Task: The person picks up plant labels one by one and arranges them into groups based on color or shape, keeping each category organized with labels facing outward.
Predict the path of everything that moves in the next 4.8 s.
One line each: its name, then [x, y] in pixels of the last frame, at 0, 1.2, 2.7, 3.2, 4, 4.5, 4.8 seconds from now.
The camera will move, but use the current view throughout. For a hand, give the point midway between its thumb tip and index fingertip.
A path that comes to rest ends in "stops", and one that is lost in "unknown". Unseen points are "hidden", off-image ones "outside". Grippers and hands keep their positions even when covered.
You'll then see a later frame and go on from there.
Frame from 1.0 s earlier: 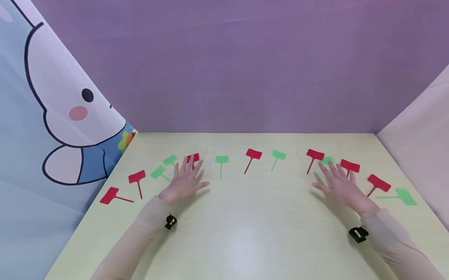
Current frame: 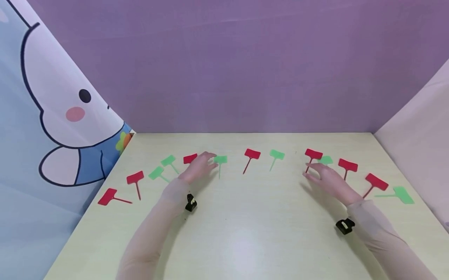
green T-shaped plant label: [220, 160] [220, 160] [221, 164] [224, 171] [232, 178] stops
left hand: [216, 161] [219, 159] [219, 162] [222, 169] [229, 176] stops

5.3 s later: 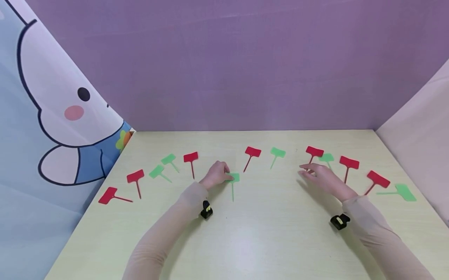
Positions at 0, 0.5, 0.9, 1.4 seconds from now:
left hand: [230, 176] [232, 178] [234, 189] [234, 190]
right hand: [299, 171] [295, 167] [290, 164] [285, 158]

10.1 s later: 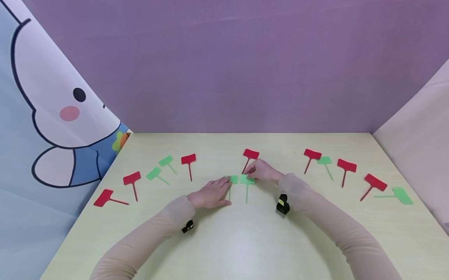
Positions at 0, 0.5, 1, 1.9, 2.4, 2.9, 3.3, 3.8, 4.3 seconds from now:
right hand: [244, 176] [244, 177] [245, 178] [268, 168] [287, 163] [310, 158] [320, 157] stops

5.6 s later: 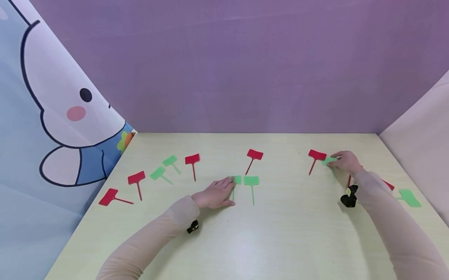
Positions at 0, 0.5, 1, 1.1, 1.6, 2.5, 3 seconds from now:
green T-shaped plant label: [330, 161] [330, 162] [333, 161] [331, 160] [318, 160] [295, 163] [283, 167]
right hand: [329, 161] [331, 160] [334, 159] [333, 158] [321, 157] [297, 159] [285, 165]

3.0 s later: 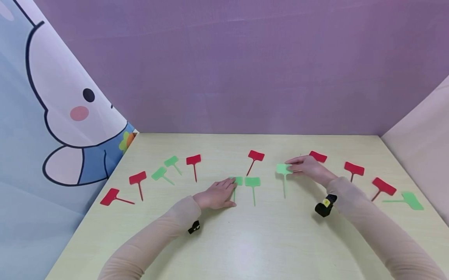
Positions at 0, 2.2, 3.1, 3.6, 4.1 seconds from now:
green T-shaped plant label: [284, 169] [270, 180] stops
right hand: [286, 166] [270, 178] [269, 179] [272, 177] [276, 176]

